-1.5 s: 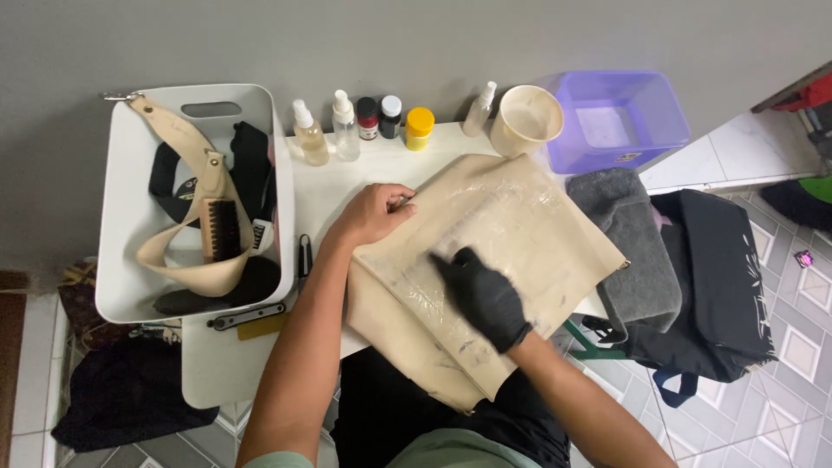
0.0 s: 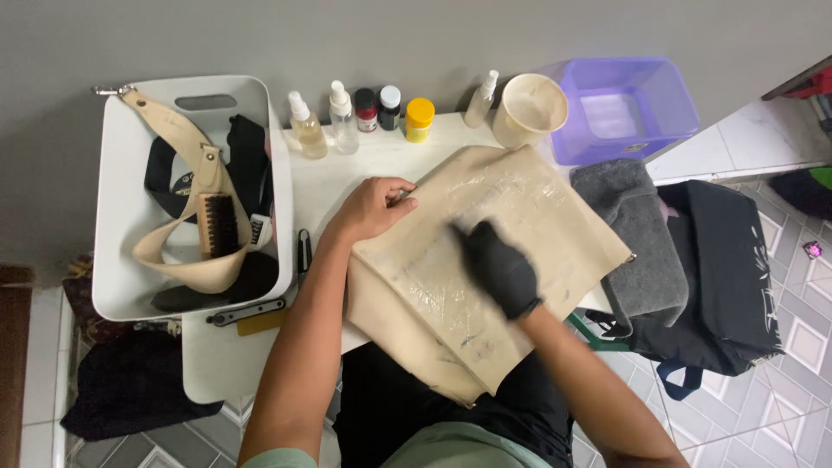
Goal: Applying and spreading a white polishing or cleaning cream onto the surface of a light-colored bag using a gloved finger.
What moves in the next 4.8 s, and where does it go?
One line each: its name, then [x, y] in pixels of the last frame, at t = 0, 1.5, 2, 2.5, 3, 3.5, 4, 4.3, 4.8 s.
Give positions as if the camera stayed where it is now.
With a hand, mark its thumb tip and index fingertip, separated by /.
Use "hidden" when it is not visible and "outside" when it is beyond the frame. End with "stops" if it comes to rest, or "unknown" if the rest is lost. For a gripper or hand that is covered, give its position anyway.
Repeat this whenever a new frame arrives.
right hand: [471, 240]/[453, 215] [483, 210]/[497, 222] [492, 230]/[499, 209] [451, 269]/[427, 242] [508, 206]/[517, 213] [490, 236]/[497, 207] [443, 278]/[415, 252] [454, 254]/[454, 229] [471, 244]/[449, 215]

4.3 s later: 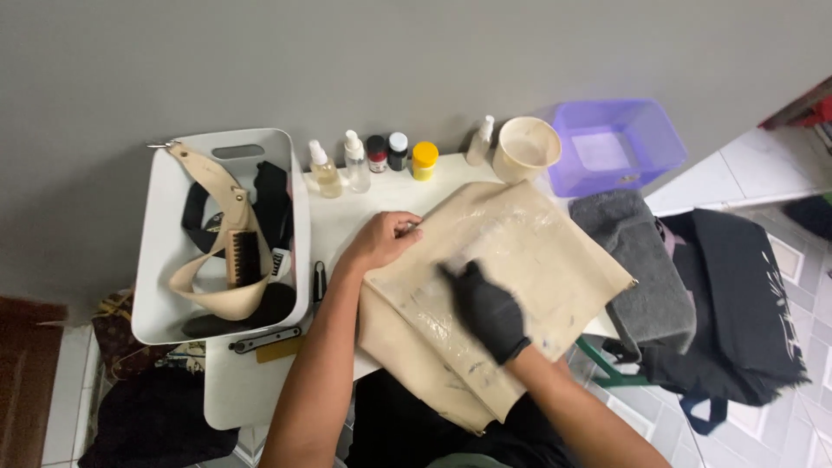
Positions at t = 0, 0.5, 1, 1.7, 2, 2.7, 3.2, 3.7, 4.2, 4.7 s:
right hand: [457, 280]/[457, 257] [475, 272]/[453, 245] [496, 254]/[478, 225] [494, 257]/[481, 231] [482, 279]/[481, 262] [469, 267]/[453, 242] [488, 259]/[469, 231] [468, 282]/[467, 252] [453, 300]/[432, 269] [505, 256]/[488, 223]

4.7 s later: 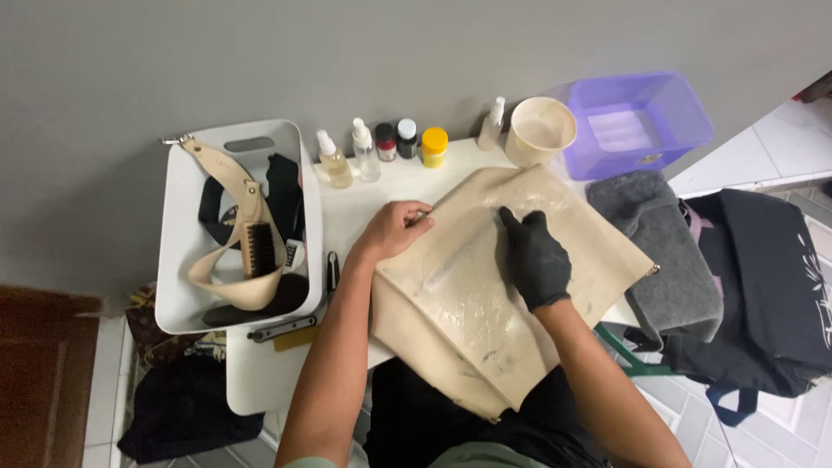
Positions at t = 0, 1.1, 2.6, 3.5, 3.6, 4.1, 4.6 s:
right hand: [518, 242]/[500, 208] [488, 238]/[499, 235] [479, 229]/[507, 246] [486, 257]/[473, 230] [462, 291]/[437, 262] [492, 215]/[518, 232] [495, 231]/[504, 210]

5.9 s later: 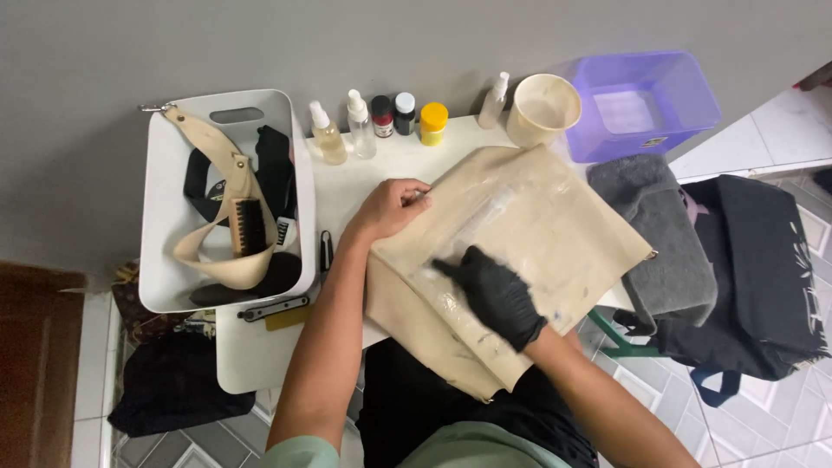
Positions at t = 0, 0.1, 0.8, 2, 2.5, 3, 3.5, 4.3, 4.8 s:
right hand: [471, 259]/[468, 246] [506, 219]/[507, 205] [487, 257]/[460, 239] [462, 267]/[459, 247] [495, 225]/[503, 206] [497, 224]/[516, 215] [470, 246]/[480, 222] [502, 226]/[499, 204] [490, 210]/[512, 215]

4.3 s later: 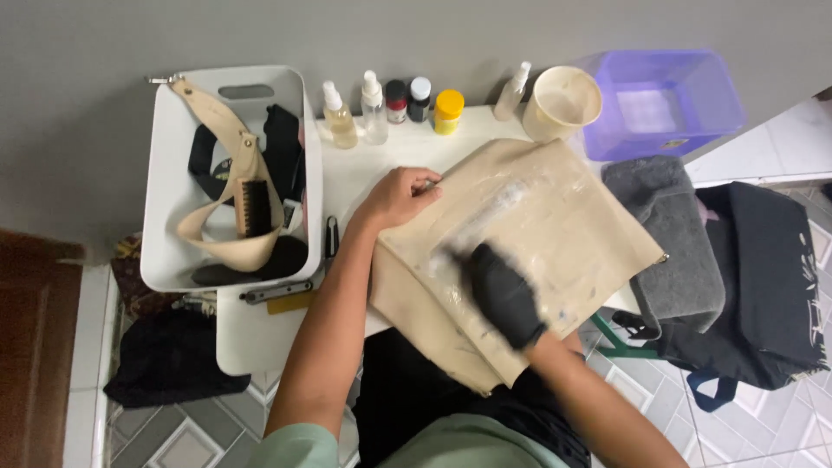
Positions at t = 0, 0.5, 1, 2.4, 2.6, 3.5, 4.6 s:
right hand: [513, 219]/[511, 196] [501, 202]/[522, 208] [500, 246]/[488, 216] [488, 212]/[514, 221] [473, 260]/[471, 240] [482, 272]/[477, 249] [476, 263]/[472, 237]

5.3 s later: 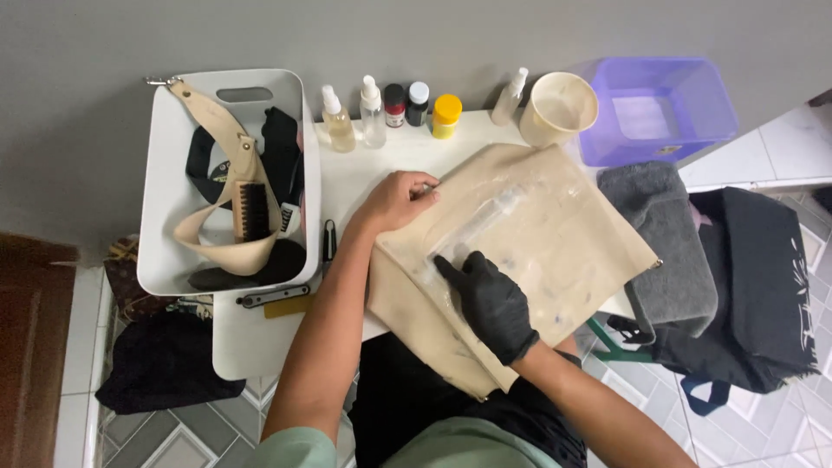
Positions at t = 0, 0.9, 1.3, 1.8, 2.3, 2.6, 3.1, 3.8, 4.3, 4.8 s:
small toothbrush-style cleaning brush: hidden [490, 243] [495, 247] [467, 261] [494, 231] [478, 245] [520, 210] [471, 251] [467, 258] [522, 207]
right hand: [464, 283]/[437, 259] [514, 266]/[502, 248] [515, 276]/[509, 254] [484, 281]/[476, 266] [513, 253]/[504, 240] [498, 261]/[490, 254] [540, 223]/[536, 213] [495, 273]/[478, 254] [488, 290]/[478, 273] [534, 233]/[529, 220]

